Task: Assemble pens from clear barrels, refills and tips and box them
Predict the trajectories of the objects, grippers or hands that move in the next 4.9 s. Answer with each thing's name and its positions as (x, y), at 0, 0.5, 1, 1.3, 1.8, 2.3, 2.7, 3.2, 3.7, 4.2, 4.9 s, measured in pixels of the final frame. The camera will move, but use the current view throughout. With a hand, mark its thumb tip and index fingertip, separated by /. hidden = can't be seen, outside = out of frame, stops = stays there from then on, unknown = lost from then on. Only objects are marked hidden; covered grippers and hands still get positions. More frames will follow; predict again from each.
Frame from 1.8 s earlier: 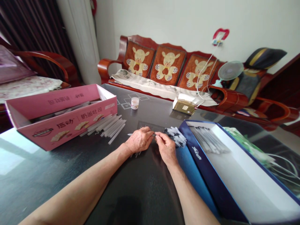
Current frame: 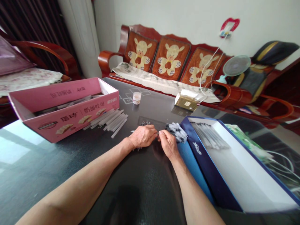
clear pen barrel: (145, 133) (145, 132) (147, 128) (154, 120) (150, 121) (139, 116) (142, 123) (144, 127) (146, 129) (147, 130) (149, 130)
translucent pen cap: hidden hidden hidden hidden hidden hidden hidden (172, 126) (165, 129) (160, 130) (161, 131)
left hand: (157, 135)/(155, 136) (157, 134)/(156, 136) (158, 133)/(158, 131) (151, 118)/(151, 120) (153, 118)/(152, 121) (143, 113)/(142, 108) (146, 122)/(149, 117) (154, 128)/(155, 124) (156, 132)/(159, 127) (155, 132)/(158, 130) (153, 133)/(157, 134)
right hand: (161, 131)/(158, 138) (161, 129)/(158, 138) (161, 128)/(158, 134) (166, 126)/(161, 131) (162, 127)/(157, 134) (190, 129)/(187, 126) (179, 134)/(176, 129) (175, 130)/(173, 126) (166, 129)/(167, 127) (162, 131)/(162, 128) (163, 129)/(164, 129)

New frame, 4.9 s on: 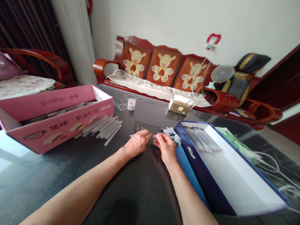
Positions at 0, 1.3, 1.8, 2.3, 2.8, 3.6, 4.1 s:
clear pen barrel: (143, 136) (205, 141) hidden hidden hidden hidden hidden
clear pen barrel: hidden hidden hidden hidden (121, 131) (126, 135) (130, 137)
left hand: (148, 138)/(152, 140) (131, 125)/(134, 118) (134, 128)/(138, 124) (129, 126)/(133, 120) (128, 130)/(126, 130) (128, 128)/(126, 129) (137, 126)/(139, 124)
right hand: (157, 135)/(158, 134) (213, 144)/(210, 145) (188, 134)/(184, 133) (157, 146)/(152, 144) (155, 146)/(151, 143) (146, 152)/(139, 148) (145, 153)/(142, 153)

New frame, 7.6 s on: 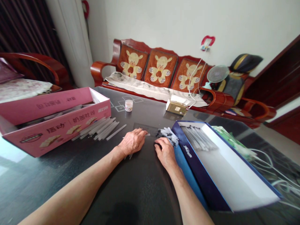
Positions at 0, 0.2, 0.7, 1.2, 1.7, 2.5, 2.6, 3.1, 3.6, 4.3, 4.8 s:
clear pen barrel: (137, 136) (137, 137) (139, 140) (139, 140) (138, 140) (139, 140) (139, 140) (140, 140) (145, 132) (134, 128) (135, 129)
left hand: (144, 137)/(147, 134) (147, 139)/(149, 135) (149, 142)/(152, 137) (150, 143)/(153, 139) (149, 143)/(149, 142) (149, 143)/(148, 143) (150, 144)/(149, 143) (150, 145)/(150, 145) (147, 130)/(144, 139) (137, 127)/(141, 124) (137, 129)/(142, 125)
right hand: (157, 144)/(154, 142) (155, 143)/(156, 143) (156, 140)/(156, 139) (155, 142)/(154, 140) (154, 143)/(153, 141) (154, 142)/(152, 142) (156, 140)/(152, 143) (155, 141)/(152, 147) (157, 138)/(152, 143) (158, 129)/(160, 124) (155, 136)/(156, 133)

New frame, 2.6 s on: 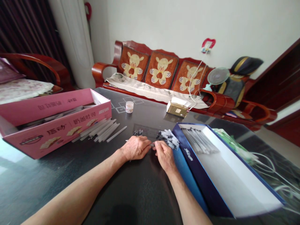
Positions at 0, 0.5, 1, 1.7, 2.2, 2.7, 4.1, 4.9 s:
clear pen barrel: (140, 142) (141, 143) (146, 134) (135, 130) (135, 131) (136, 132) (141, 139) (141, 142)
translucent pen cap: hidden hidden hidden hidden hidden hidden (160, 137) (154, 141)
pile of translucent pen caps: (169, 138) (169, 138) (169, 138) (170, 141) (170, 142) (167, 143) (163, 142) (163, 142)
left hand: (150, 146)/(149, 146) (151, 147)/(150, 147) (148, 133)/(145, 141) (138, 129)/(142, 126) (138, 131)/(142, 127) (141, 130)/(143, 128) (148, 140)/(152, 133) (149, 142)/(148, 142)
right hand: (157, 142)/(153, 145) (156, 143)/(152, 149) (158, 141)/(152, 146) (159, 131)/(161, 126) (155, 138)/(156, 135) (153, 139)/(150, 134) (162, 136)/(162, 133) (157, 139)/(158, 138)

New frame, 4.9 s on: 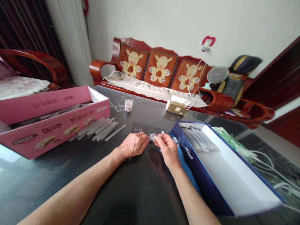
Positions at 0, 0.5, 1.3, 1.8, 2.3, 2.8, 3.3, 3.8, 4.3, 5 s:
clear pen barrel: (140, 141) (141, 142) (174, 126) (199, 141) hidden hidden hidden hidden hidden hidden
clear pen barrel: (116, 133) (116, 133) (116, 133) (116, 133) (116, 132) (119, 131) (123, 129) (125, 127) (129, 119) (133, 123)
translucent pen cap: (154, 139) (153, 142) (186, 134) hidden hidden hidden hidden hidden hidden hidden
left hand: (149, 140)/(148, 141) (149, 140)/(146, 142) (143, 134)/(148, 124) (130, 125)/(134, 120) (122, 129)/(121, 128) (125, 127)/(123, 129) (129, 126)/(128, 125) (127, 120)/(130, 117) (134, 122)/(135, 124) (133, 127)/(138, 123)
right hand: (157, 137)/(157, 136) (156, 137)/(158, 137) (186, 134)/(185, 134) (207, 144)/(206, 145) (169, 139)/(166, 140) (147, 146)/(142, 144) (143, 155)/(137, 158) (139, 158)/(133, 158) (138, 160)/(133, 160) (135, 161)/(134, 163)

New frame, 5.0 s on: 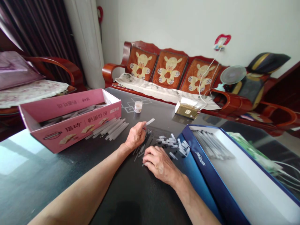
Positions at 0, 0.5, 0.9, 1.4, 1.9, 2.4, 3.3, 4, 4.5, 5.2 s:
clear pen barrel: (144, 125) (147, 134) (150, 137) (149, 138) (149, 139) (148, 140) (148, 141) (149, 143) (149, 143) (158, 131)
thin pen refill: (145, 161) (187, 135) (182, 135) (170, 134) hidden hidden hidden hidden hidden hidden
left hand: (143, 129)/(148, 125) (151, 136)/(157, 130) (158, 139)/(161, 134) (158, 140)/(161, 135) (157, 139)/(162, 132) (157, 139)/(161, 134) (159, 142)/(161, 139) (159, 143)/(159, 143) (159, 144)/(160, 143) (157, 135)/(156, 132)
right hand: (146, 163)/(144, 165) (193, 129)/(197, 127) (192, 130)/(196, 129) (183, 131)/(186, 130) (166, 146)/(163, 143) (165, 142)/(163, 141) (164, 141)/(162, 139) (166, 139)/(163, 144) (165, 139)/(162, 143) (171, 134)/(168, 139)

